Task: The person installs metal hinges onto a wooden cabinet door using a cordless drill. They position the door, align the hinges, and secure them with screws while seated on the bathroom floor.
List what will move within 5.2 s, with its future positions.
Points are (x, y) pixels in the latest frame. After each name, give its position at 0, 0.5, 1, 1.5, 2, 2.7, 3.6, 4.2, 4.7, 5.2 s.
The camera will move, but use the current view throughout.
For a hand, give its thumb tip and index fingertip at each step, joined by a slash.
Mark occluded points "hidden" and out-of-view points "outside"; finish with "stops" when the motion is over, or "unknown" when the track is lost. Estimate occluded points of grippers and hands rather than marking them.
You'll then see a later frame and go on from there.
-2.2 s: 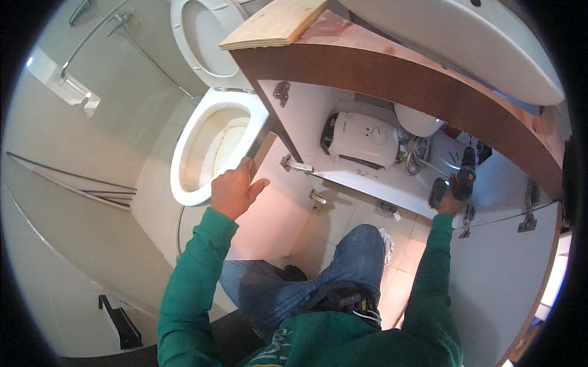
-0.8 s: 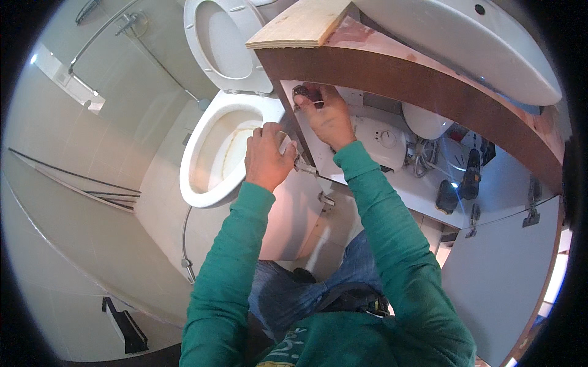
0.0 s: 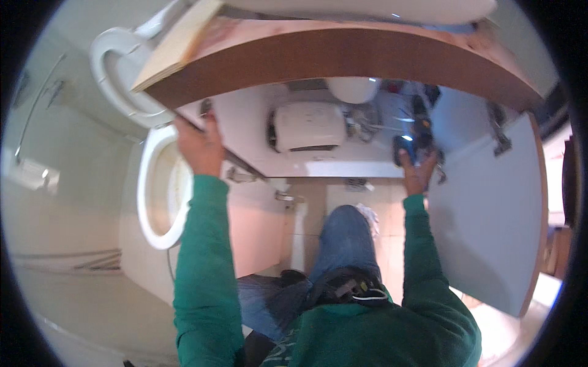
cordless drill: (417, 138) (409, 163) (301, 146) (289, 146) (295, 145) (301, 119) (309, 120) (324, 117) (371, 155) (426, 146)
metal hinge mounting plate: (206, 108) (206, 108) (206, 108) (206, 108) (206, 108) (210, 105) (203, 108) (218, 102) (221, 101) (213, 112)
left hand: (212, 112)/(185, 107) (220, 109)/(198, 111) (223, 105)/(200, 108) (224, 106)/(205, 109) (224, 107)/(203, 110) (225, 109)/(202, 112) (220, 115)/(199, 108) (215, 109)/(211, 98) (216, 109)/(217, 100) (211, 121)/(211, 113)
right hand: (405, 152)/(428, 147) (409, 159)/(410, 154) (312, 135)/(309, 132) (309, 134)/(308, 129) (308, 133)/(303, 131) (307, 120)/(301, 109) (308, 128)/(301, 118) (299, 126)/(297, 123) (354, 168)/(354, 154) (417, 147)/(428, 147)

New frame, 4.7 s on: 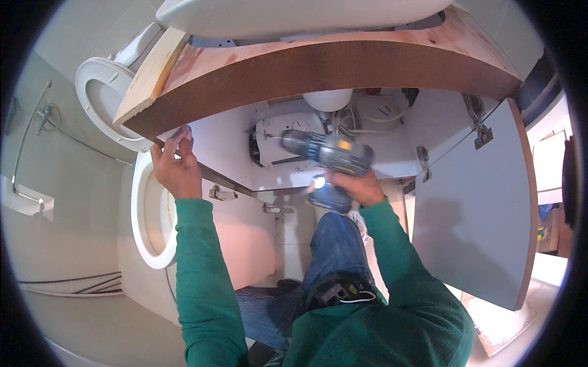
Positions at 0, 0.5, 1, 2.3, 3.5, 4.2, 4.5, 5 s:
cordless drill: (334, 165) (402, 142) (402, 136) (398, 141) stops
cabinet door with brown edges: (237, 234) (237, 234) (237, 234) (237, 234) (229, 237) (236, 251) (221, 265) (216, 270)
metal hinge mounting plate: (185, 134) (183, 142) (255, 177) (275, 219) (289, 218) (294, 222) (263, 246) (231, 261)
left hand: (187, 138)/(186, 130) (182, 150)/(182, 143) (250, 188)/(247, 180) (280, 221)/(273, 213) (197, 196)/(177, 196) (216, 233)/(195, 245) (194, 253)/(174, 264) (173, 264)/(166, 268)
right hand: (326, 177)/(325, 163) (393, 144)/(405, 142) (392, 138)/(401, 133) (314, 184)/(315, 182) (297, 206)/(284, 211) (302, 216)/(292, 213) (269, 242)/(264, 241) (238, 259)/(234, 254)

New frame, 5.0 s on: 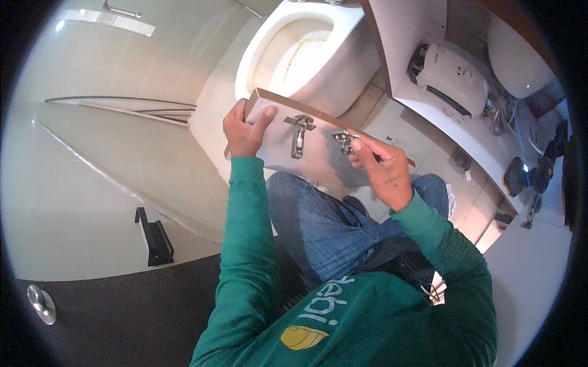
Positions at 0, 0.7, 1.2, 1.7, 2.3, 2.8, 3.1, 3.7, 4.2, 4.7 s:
cabinet door with brown edges: (303, 145) (297, 137) (296, 137) (293, 135) (297, 132) (295, 129) (297, 130) (298, 127) (302, 134) (303, 133)
metal hinge mounting plate: (345, 142) (317, 111) (315, 119) (311, 113) (313, 107) (317, 96) (319, 97) (313, 101) (323, 115) (343, 110)
left hand: (275, 108)/(260, 111) (287, 91)/(263, 104) (290, 91)/(264, 105) (281, 91)/(258, 110) (284, 85)/(262, 107) (282, 79)/(260, 103) (281, 80)/(260, 102) (282, 87)/(259, 105) (291, 95)/(265, 111) (295, 93)/(267, 111)
right hand: (355, 145)/(349, 138) (323, 119)/(324, 104) (314, 132)/(314, 100) (310, 126)/(308, 99) (314, 118)/(315, 100) (314, 103)/(317, 89) (311, 104)/(314, 87) (320, 120)/(334, 87) (323, 128)/(325, 106) (333, 117)/(336, 98)

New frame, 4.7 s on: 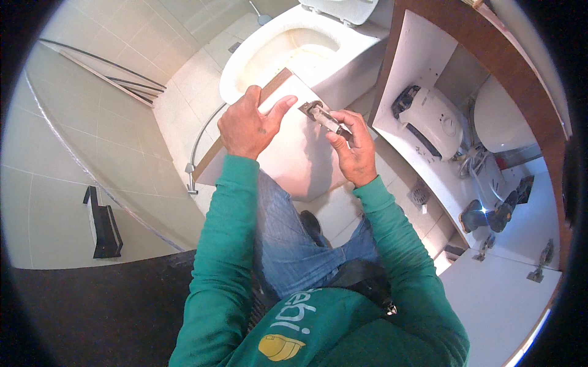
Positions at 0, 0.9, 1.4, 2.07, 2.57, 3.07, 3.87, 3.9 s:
cabinet door with brown edges: (285, 142) (298, 152) (362, 143) (338, 142) (342, 149) (348, 155) stops
metal hinge mounting plate: (338, 129) (339, 109) (424, 117) (414, 98) (415, 90) (420, 84) (407, 81) (408, 80)
small screw: hidden hidden hidden (422, 168) (416, 152) (413, 140) hidden hidden
left hand: (295, 101)/(259, 111) (303, 130)/(263, 116) (374, 120)/(327, 87) (356, 110)/(324, 80) (356, 105)/(325, 74) (360, 103)/(326, 72) (372, 112)/(333, 86) (373, 113)/(334, 86)
right hand: (327, 134)/(333, 116) (345, 158)/(347, 148) (410, 161)/(418, 157) (422, 173)/(424, 172) (417, 157)/(416, 152) (413, 145)/(410, 140) (412, 86)/(419, 77) (413, 86)/(421, 75)

